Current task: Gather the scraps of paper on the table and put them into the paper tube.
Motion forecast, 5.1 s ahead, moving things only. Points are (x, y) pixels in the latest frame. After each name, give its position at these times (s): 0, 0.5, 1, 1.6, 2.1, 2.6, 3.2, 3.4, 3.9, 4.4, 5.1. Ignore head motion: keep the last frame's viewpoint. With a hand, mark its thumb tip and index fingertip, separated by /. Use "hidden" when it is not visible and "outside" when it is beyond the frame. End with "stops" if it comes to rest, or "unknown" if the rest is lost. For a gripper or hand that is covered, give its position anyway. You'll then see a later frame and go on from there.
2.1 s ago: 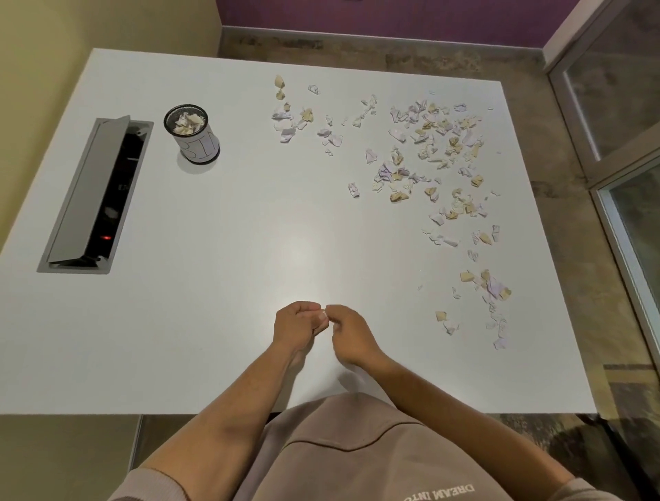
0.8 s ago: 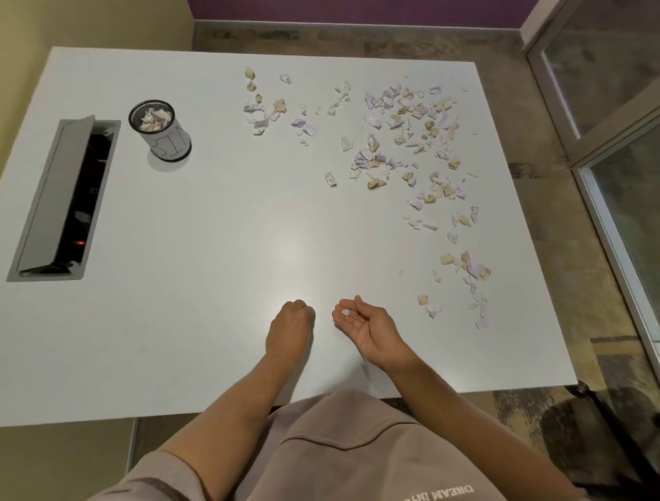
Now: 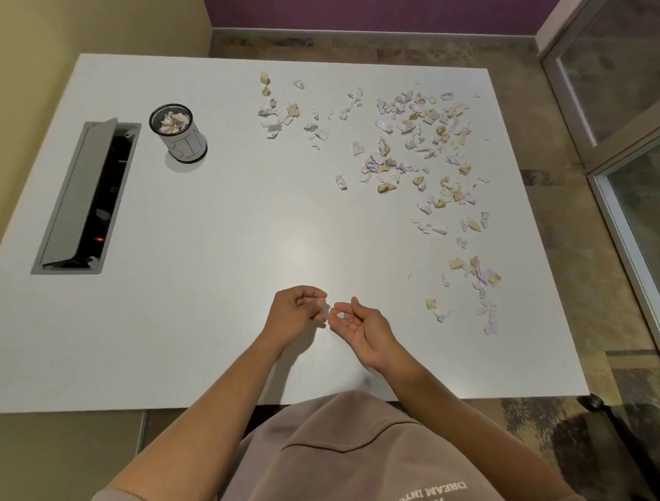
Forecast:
small white paper scraps: (341, 315) (315, 286) (265, 229) (210, 154) hidden hidden hidden hidden hidden hidden hidden
tiny paper scrap: (323, 310) (303, 279) hidden hidden hidden hidden hidden hidden hidden hidden hidden
left hand: (321, 303)/(324, 300) (302, 274)/(315, 267) (222, 221)/(231, 211) (231, 245)/(231, 228) (228, 243)/(227, 225) (232, 244)/(231, 229) (345, 262)/(343, 245) (388, 294)/(376, 263) (450, 326)/(423, 277) (456, 280)/(432, 241) (420, 196)/(392, 184)
right hand: (345, 303)/(335, 309) (318, 268)/(298, 272) (273, 214)/(256, 220) (209, 139)/(202, 145) (167, 78)/(158, 90) (194, 78)/(193, 77) (381, 217)/(386, 207) (436, 259)/(452, 245) (477, 311)/(507, 304) (465, 261)/(485, 248) (474, 220)/(490, 203)

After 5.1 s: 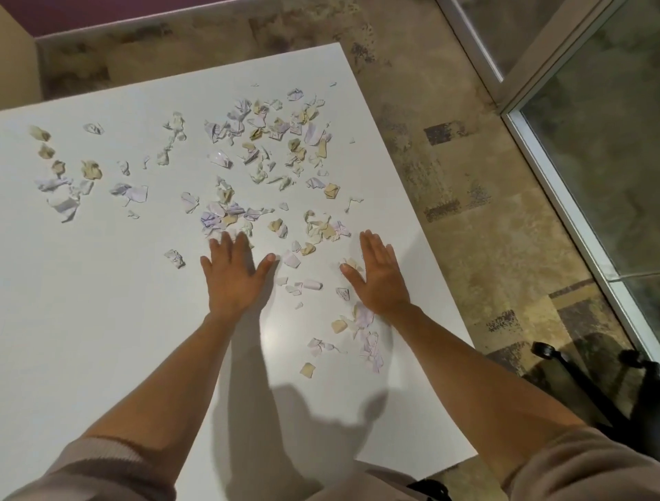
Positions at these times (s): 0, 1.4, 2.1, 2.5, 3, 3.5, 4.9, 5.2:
bunch of yellow and lilac paper scraps: hidden (323, 300) (328, 323) (331, 325) (328, 319) (313, 321) outside outside
bunch of white and lilac paper scraps: hidden (349, 305) (351, 322) (352, 327) (344, 320) (352, 319) (14, 332) outside
left hand: (272, 255)/(242, 240) (310, 303)/(315, 287) (328, 371)/(327, 298) (327, 356)/(336, 304) (327, 328)/(328, 316) (299, 326)/(314, 323) outside outside
right hand: (344, 267)/(363, 234) (361, 293)/(351, 277) (346, 345)/(357, 294) (352, 357)/(350, 304) (344, 333)/(337, 315) (351, 323)/(351, 322) (12, 337)/(11, 333) outside

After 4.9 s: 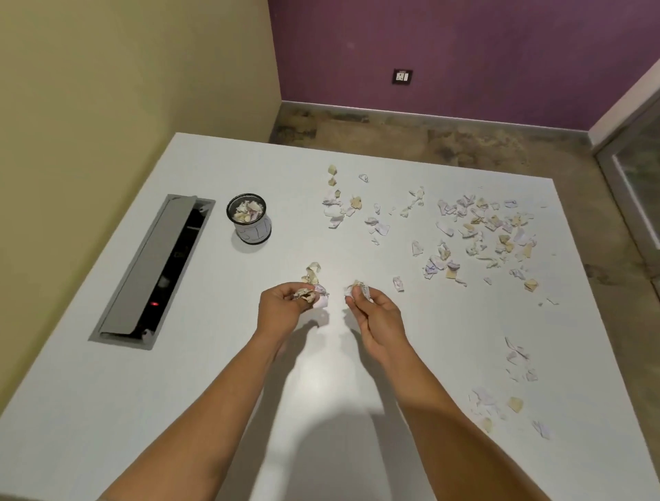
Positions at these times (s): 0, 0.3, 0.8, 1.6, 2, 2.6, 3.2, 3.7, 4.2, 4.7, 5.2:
bunch of yellow and lilac paper scraps: (312, 289) (264, 244) (256, 209) (255, 209) hidden hidden hidden hidden hidden hidden hidden
bunch of white and lilac paper scraps: (358, 290) (313, 251) (280, 206) (274, 199) (253, 197) hidden hidden hidden hidden hidden hidden
left hand: (314, 302)/(316, 293) (265, 254)/(263, 244) (237, 210)/(251, 206) (244, 204)/(260, 201) (230, 206)/(231, 199) (251, 211)/(252, 207) (255, 214)/(260, 217) (253, 208)/(262, 211) (382, 305)/(387, 300) (489, 437)/(458, 371) (516, 444)/(473, 384)
right hand: (354, 293)/(357, 290) (308, 253)/(311, 249) (275, 207)/(279, 204) (270, 200)/(271, 198) (247, 199)/(250, 197) (268, 203)/(266, 196) (277, 208)/(266, 201) (291, 217)/(284, 213) (399, 308)/(393, 301) (528, 425)/(529, 411) (525, 442)/(543, 414)

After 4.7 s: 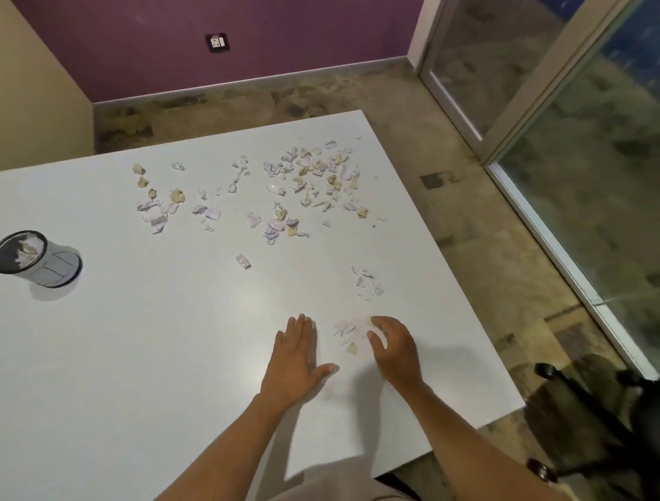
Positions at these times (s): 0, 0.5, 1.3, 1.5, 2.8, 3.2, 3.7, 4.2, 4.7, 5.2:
wad of pale lilac paper scraps: (356, 315) (356, 315) (365, 302) (364, 312) (363, 324) (376, 314) (386, 319) (402, 317) (413, 321) (406, 320)
left hand: (337, 363)/(307, 317) (372, 353)/(331, 320) (380, 319)/(359, 263) (379, 336)/(362, 276) (361, 323)/(363, 334) (366, 325)/(378, 323) (373, 312)/(382, 291) (373, 341)/(356, 311) (393, 333)/(385, 309) (363, 340)/(365, 339)
right hand: (372, 334)/(373, 321) (378, 348)/(392, 316) (361, 301)/(360, 269) (363, 313)/(359, 282) (365, 325)/(361, 323) (379, 334)/(371, 321) (383, 302)/(371, 304) (398, 303)/(387, 303) (409, 306)/(397, 305) (399, 306)/(388, 306)

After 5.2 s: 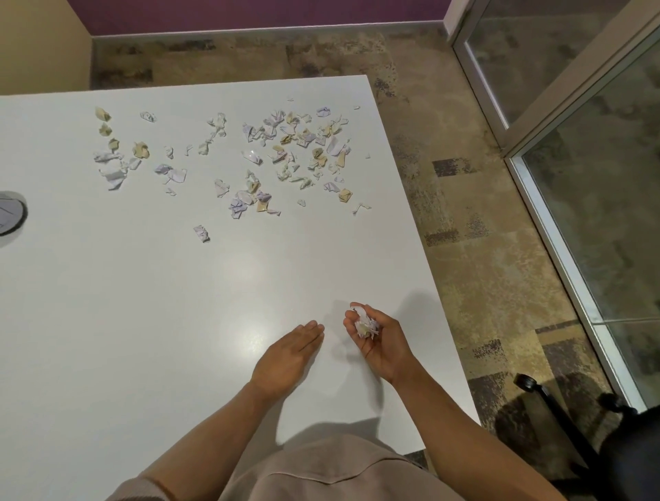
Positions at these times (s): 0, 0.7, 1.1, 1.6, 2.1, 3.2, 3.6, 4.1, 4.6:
wad of pale lilac paper scraps: (366, 323) (355, 327) (343, 333) (321, 339) (261, 323) (13, 197) outside outside outside
thin white paper sliver: hidden hidden hidden (256, 344) (166, 312) outside hidden hidden hidden
left hand: (311, 341)/(319, 337) (278, 368)/(294, 350) (268, 361)/(280, 356) (252, 347)/(255, 347) (162, 321)/(159, 313) outside outside outside outside
right hand: (361, 308)/(349, 307) (350, 311)/(338, 311) (334, 319)/(327, 317) (310, 325)/(302, 321) (242, 308)/(236, 304) outside outside outside (14, 198)/(6, 178)

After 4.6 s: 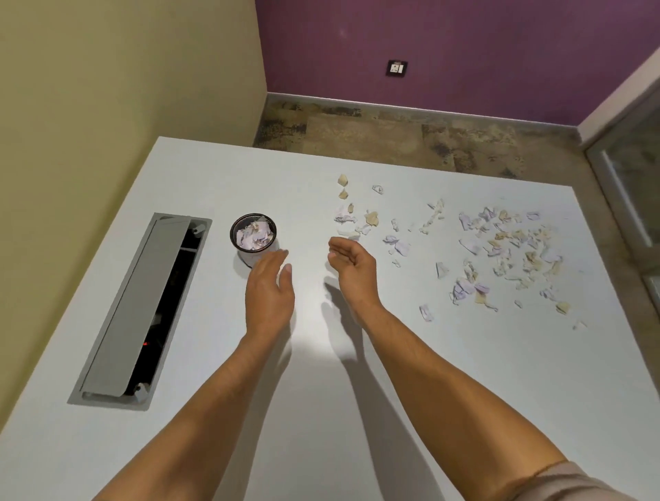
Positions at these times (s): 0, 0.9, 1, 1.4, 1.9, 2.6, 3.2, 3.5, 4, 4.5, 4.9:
pile of white, lilac and yellow paper scraps: (495, 274) (495, 274) (495, 274) (495, 274) (495, 274) (495, 274) (495, 274) (495, 274) (508, 272) (492, 275) (503, 288)
left hand: (285, 267)/(284, 251) (456, 431)/(444, 404) (469, 450)/(451, 419) outside/(454, 444) (467, 493)/(451, 441) (476, 410)/(449, 368) (475, 325)/(434, 301) (490, 302)/(446, 280) (495, 259)/(467, 238) (509, 259)/(487, 249) (506, 287)/(484, 254)
right hand: (331, 259)/(330, 242) (552, 467)/(550, 451) (570, 490)/(564, 474) outside outside (562, 442)/(556, 444) (591, 339)/(582, 339) (579, 312)/(580, 306) (570, 275)/(566, 264) (524, 259)/(519, 250) (537, 287)/(547, 270)

